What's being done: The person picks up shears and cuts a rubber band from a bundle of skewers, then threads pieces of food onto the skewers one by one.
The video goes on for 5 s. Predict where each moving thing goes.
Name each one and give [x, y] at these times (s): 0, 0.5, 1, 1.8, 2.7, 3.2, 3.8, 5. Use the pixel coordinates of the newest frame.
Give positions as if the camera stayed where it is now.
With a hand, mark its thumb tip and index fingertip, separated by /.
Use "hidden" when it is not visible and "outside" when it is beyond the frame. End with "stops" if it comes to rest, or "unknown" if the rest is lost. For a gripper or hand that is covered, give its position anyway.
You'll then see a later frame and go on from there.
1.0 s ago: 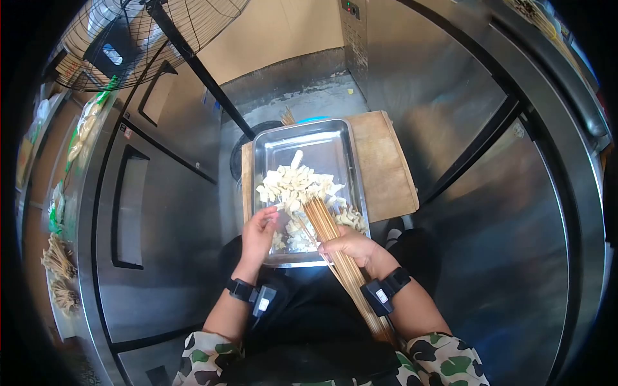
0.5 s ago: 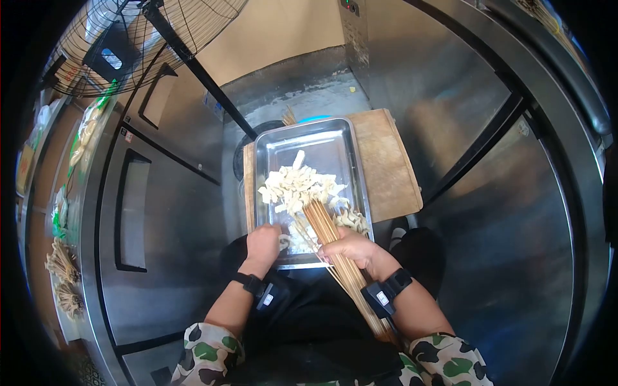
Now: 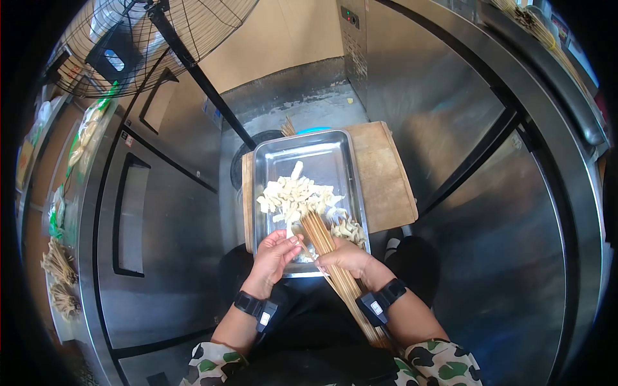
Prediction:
right hand: [317, 263]/[315, 254] [317, 262]/[316, 254] [316, 263]/[315, 256] [315, 263]/[312, 255] [316, 264]/[307, 249] stops

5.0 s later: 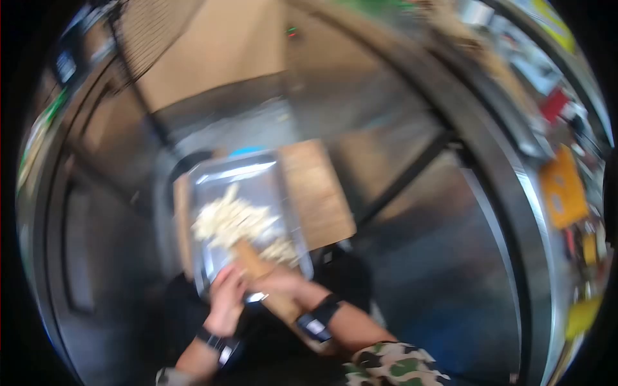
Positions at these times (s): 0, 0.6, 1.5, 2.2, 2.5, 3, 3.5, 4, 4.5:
small pale food slice: hidden hidden hidden [229, 256] [239, 266] hidden hidden hidden hidden
left hand: [240, 269]/[239, 265] [245, 264]/[243, 259] [226, 262]/[227, 260] [225, 255]/[230, 254] [237, 257]/[240, 259] [235, 260]/[238, 263] [235, 257]/[238, 260] [237, 256]/[238, 248] [234, 257]/[234, 245]

